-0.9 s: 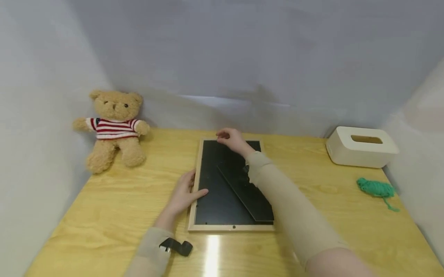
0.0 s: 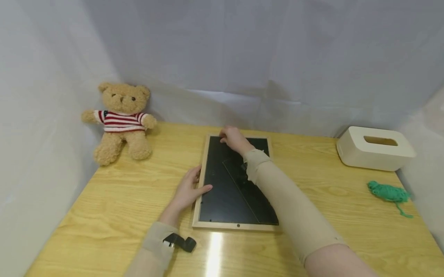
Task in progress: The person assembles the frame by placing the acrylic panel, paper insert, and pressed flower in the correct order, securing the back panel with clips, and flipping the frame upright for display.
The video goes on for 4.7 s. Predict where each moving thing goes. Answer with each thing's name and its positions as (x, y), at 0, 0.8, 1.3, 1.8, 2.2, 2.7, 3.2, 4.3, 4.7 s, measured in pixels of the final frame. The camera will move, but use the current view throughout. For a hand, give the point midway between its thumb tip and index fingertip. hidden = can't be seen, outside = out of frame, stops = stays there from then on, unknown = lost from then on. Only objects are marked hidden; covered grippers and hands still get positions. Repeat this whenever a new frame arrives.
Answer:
wooden picture frame with black back and pink pressed flower: (239, 180) (239, 180) (239, 180) (239, 180) (240, 180) (238, 180) (239, 177) (244, 160) (246, 154)
left hand: (202, 174) (203, 174) (203, 174) (202, 173) (201, 173) (200, 173) (199, 172) (199, 157) (196, 145)
right hand: (214, 139) (214, 140) (217, 136) (253, 148) (266, 165) (266, 167) (267, 164) (283, 148) (290, 140)

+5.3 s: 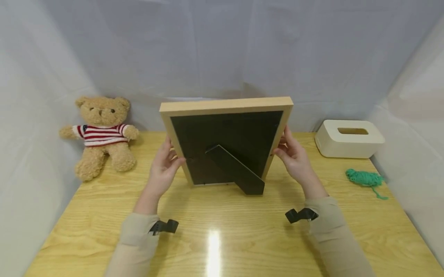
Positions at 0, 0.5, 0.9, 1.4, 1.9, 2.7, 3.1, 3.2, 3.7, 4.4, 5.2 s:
wooden picture frame with black back and pink pressed flower: (227, 151) (226, 148) (227, 148) (227, 151) (230, 147) (233, 151) (241, 155) (245, 156) (250, 163) (247, 153) (251, 148)
left hand: (174, 147) (176, 144) (175, 145) (174, 149) (183, 153) (185, 157) (193, 169) (197, 173) (236, 194) (256, 177) (240, 157)
right hand: (272, 138) (271, 135) (266, 145) (246, 185) (249, 191) (283, 120) (285, 120) (286, 119) (284, 111) (283, 132) (290, 129)

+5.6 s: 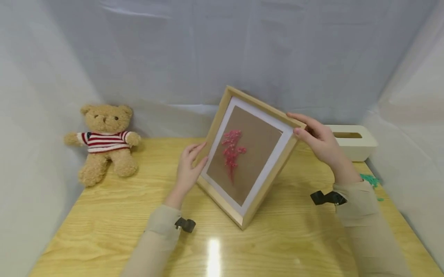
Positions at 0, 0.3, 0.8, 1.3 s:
right hand: (285, 123) (282, 114) (279, 100) unknown

